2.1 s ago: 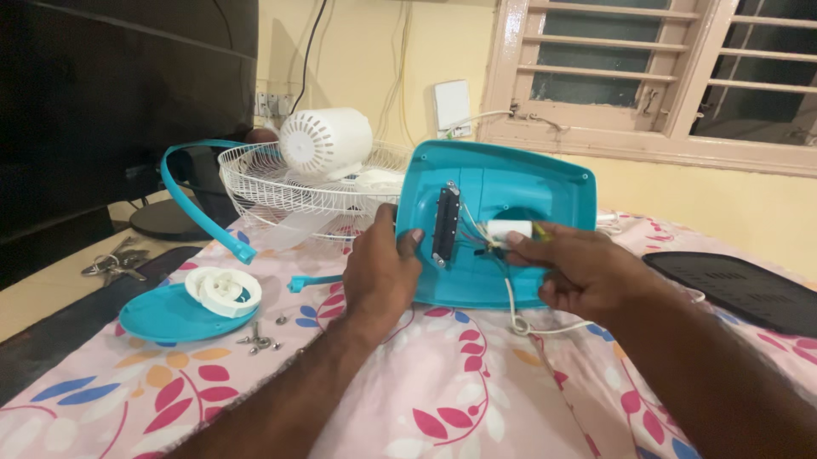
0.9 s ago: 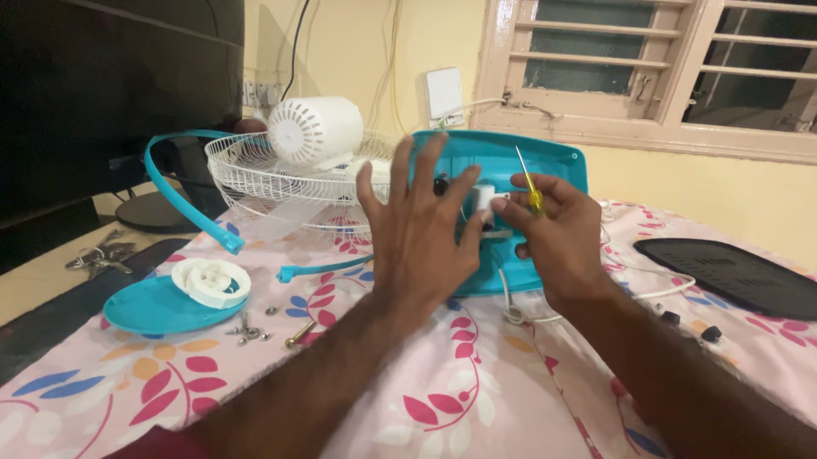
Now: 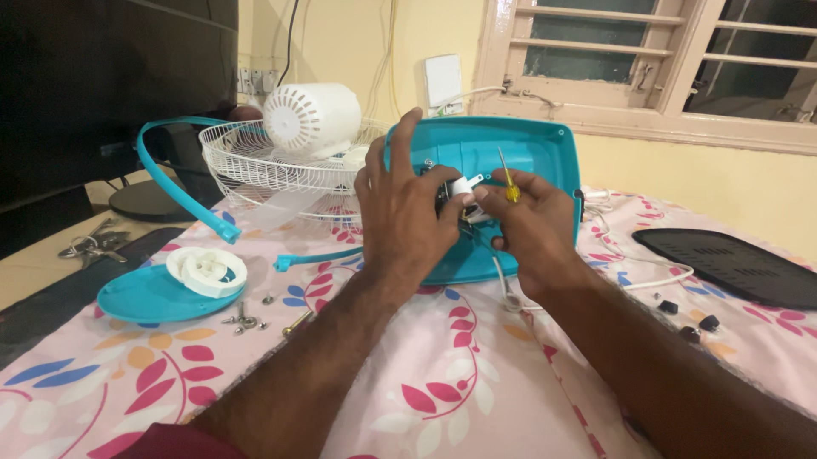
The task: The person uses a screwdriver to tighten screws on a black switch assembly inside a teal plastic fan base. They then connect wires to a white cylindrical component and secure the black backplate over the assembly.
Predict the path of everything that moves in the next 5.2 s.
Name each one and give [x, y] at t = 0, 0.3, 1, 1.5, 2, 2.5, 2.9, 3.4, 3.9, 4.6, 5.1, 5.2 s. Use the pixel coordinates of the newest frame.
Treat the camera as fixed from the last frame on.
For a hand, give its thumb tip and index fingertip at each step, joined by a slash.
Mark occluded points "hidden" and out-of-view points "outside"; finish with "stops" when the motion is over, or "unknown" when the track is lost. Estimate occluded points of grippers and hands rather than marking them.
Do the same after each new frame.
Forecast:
white cylindrical capacitor: [461, 190] [461, 188] [478, 192] [463, 197] [474, 195] stops
yellow-handled screwdriver: [511, 189] [502, 193] [513, 191] [504, 193] [513, 187] [517, 186] [554, 220] [581, 317] stops
left hand: [467, 202]/[456, 183] [467, 201]/[454, 184] [470, 214]/[478, 180] [470, 217]/[472, 175] [479, 225]/[470, 177] [474, 208]/[469, 165] [475, 217]/[469, 179] [476, 217]/[475, 181] [477, 217]/[473, 177] [477, 216]/[470, 177] [475, 211]/[469, 176] [475, 208]/[471, 173]
right hand: [481, 192]/[494, 177] [479, 199]/[487, 183] [487, 191]/[489, 197] [475, 192]/[482, 195] [493, 184]/[490, 188] [490, 187]/[495, 185] [526, 225]/[536, 222] [604, 278]/[610, 283] [657, 296]/[657, 293] [628, 298]/[631, 277] [549, 180]/[546, 184] [527, 174]/[524, 179]

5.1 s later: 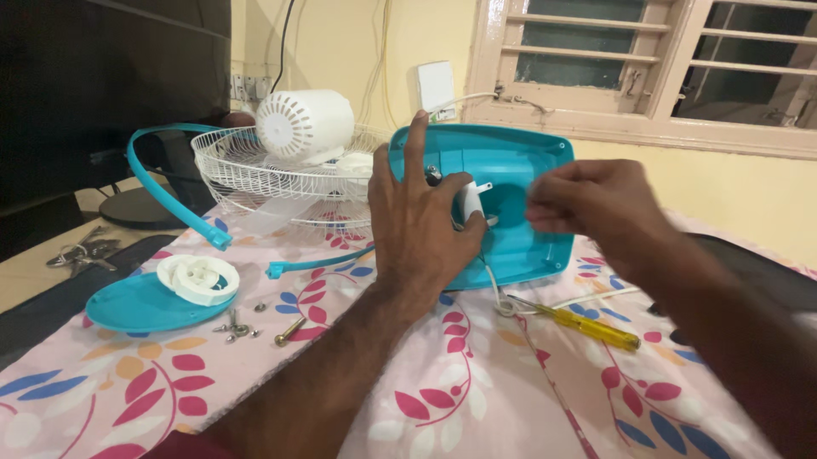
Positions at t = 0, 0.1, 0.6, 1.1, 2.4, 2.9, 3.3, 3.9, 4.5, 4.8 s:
right hand: [544, 189]/[541, 193] [522, 183]/[519, 188] [497, 192]/[496, 182] [491, 194]/[495, 188] [499, 181]/[497, 188] [485, 185]/[498, 190] [490, 183]/[494, 193] [495, 182]/[498, 191] [492, 183]/[502, 182] [493, 191]/[496, 184]

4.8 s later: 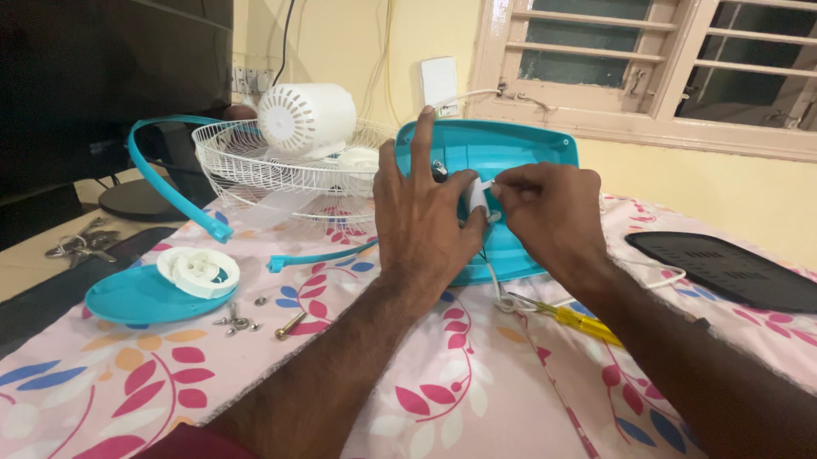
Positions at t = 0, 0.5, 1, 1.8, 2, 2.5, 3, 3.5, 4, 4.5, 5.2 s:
yellow-handled screwdriver: [577, 320] [577, 320] [577, 320] [577, 320] [577, 320] [577, 320] [585, 222] [567, 204] [571, 211] [570, 190] [562, 180]
right hand: [499, 186]/[501, 178] [495, 185]/[507, 191] [497, 169]/[504, 199] [499, 179]/[508, 186] [497, 169]/[507, 199] [520, 227]/[536, 233] [582, 204]/[572, 213] [541, 191]/[550, 189] [546, 198]/[553, 199] [538, 181]/[551, 179] [532, 178]/[557, 212]

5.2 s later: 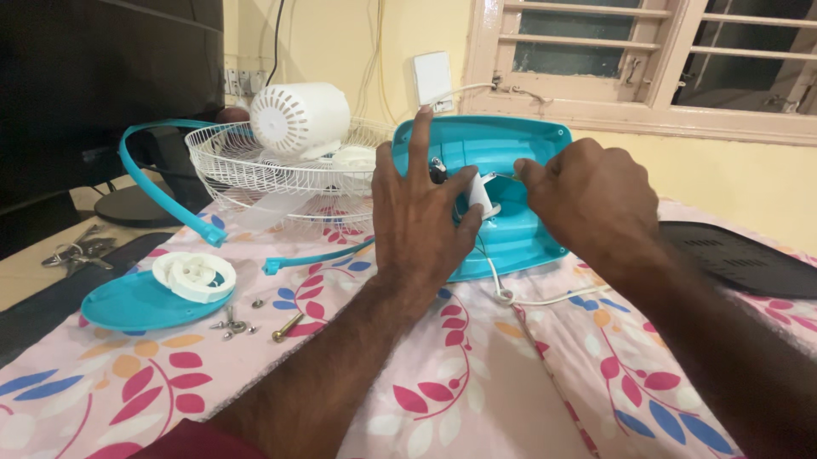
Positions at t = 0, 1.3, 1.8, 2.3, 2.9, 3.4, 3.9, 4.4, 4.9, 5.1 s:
yellow-handled screwdriver: [549, 172] [535, 169] [541, 172] [532, 175] [539, 168] [529, 178] [519, 170] [536, 181] [519, 172] [514, 176]
left hand: [475, 213]/[473, 174] [402, 178]/[395, 114] [402, 188]/[397, 108] [406, 190]/[401, 118] [405, 166]/[397, 152] [406, 169]/[398, 159] [404, 165]/[396, 153] [410, 172]/[402, 154] [411, 176]/[402, 152] [416, 179]/[408, 153]
right hand: [521, 172]/[548, 205] [516, 157]/[543, 176] [519, 178]/[542, 184] [526, 164]/[549, 208] [530, 169]/[538, 176] [528, 155]/[523, 192] [513, 174]/[552, 205] [536, 159]/[535, 198] [522, 173]/[552, 186] [522, 181]/[553, 195]

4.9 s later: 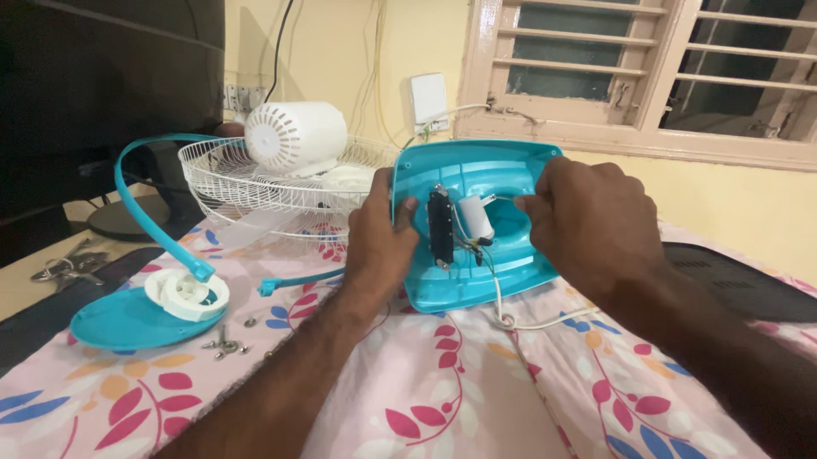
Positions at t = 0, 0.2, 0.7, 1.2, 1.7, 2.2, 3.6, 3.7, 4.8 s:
yellow-handled screwdriver: [518, 200] [514, 203] [523, 203] [510, 204] [519, 198] [511, 199] [530, 270] [519, 284] [565, 272]
white knotted power cord: [507, 320] [507, 320] [507, 320] [507, 320] [507, 320] [507, 320] [507, 320] [508, 319] [524, 312]
left hand: [412, 199]/[404, 176] [417, 202]/[410, 177] [415, 197]/[406, 175] [419, 203]/[409, 177] [419, 201]/[410, 176] [419, 203]/[409, 177] [410, 196]/[394, 185] [410, 194]/[396, 182] [401, 191]/[393, 189]
right hand: [521, 199]/[550, 212] [521, 206]/[551, 220] [525, 201]/[547, 227] [517, 205]/[545, 220] [525, 200]/[555, 222] [518, 202]/[548, 218] [495, 289]/[517, 294] [488, 314]/[521, 299] [515, 318]/[548, 308]

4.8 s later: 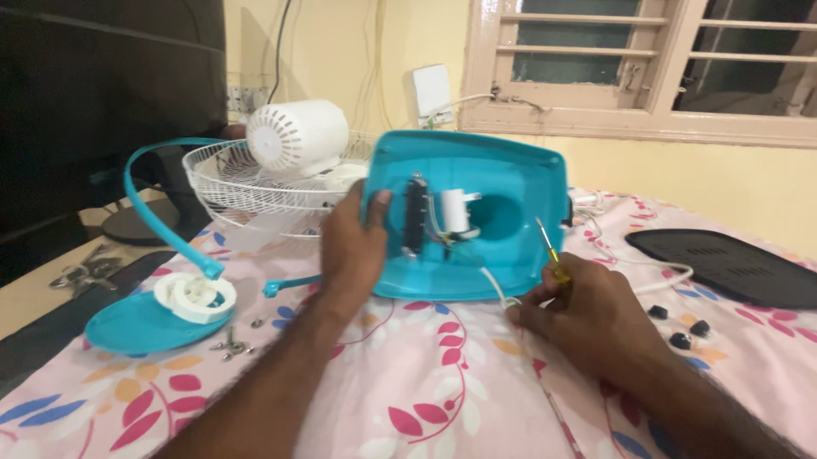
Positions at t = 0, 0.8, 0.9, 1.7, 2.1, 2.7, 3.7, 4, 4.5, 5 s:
yellow-handled screwdriver: [555, 261] [606, 190] [617, 193] [605, 206] [629, 198] [563, 208] [564, 202] [519, 227] [507, 253] [501, 255]
white knotted power cord: [511, 305] [527, 217] [526, 221] [527, 231] [530, 224] [528, 223] [517, 229] [524, 230] stops
left hand: [386, 188]/[380, 187] [388, 195]/[376, 186] [388, 196]/[377, 188] [388, 197]/[376, 191] [379, 196]/[375, 199] [384, 194]/[374, 198] [434, 209]/[365, 185] [452, 232]/[357, 173] [441, 220]/[358, 172] [433, 219]/[367, 175]
right hand: [507, 310]/[540, 298] [545, 216]/[581, 198] [544, 220]/[589, 200] [541, 233]/[584, 217] [580, 229]/[607, 214] [519, 245]/[546, 218] [513, 229]/[544, 209] [492, 242]/[521, 234] [493, 250]/[499, 251] [484, 256]/[495, 256]

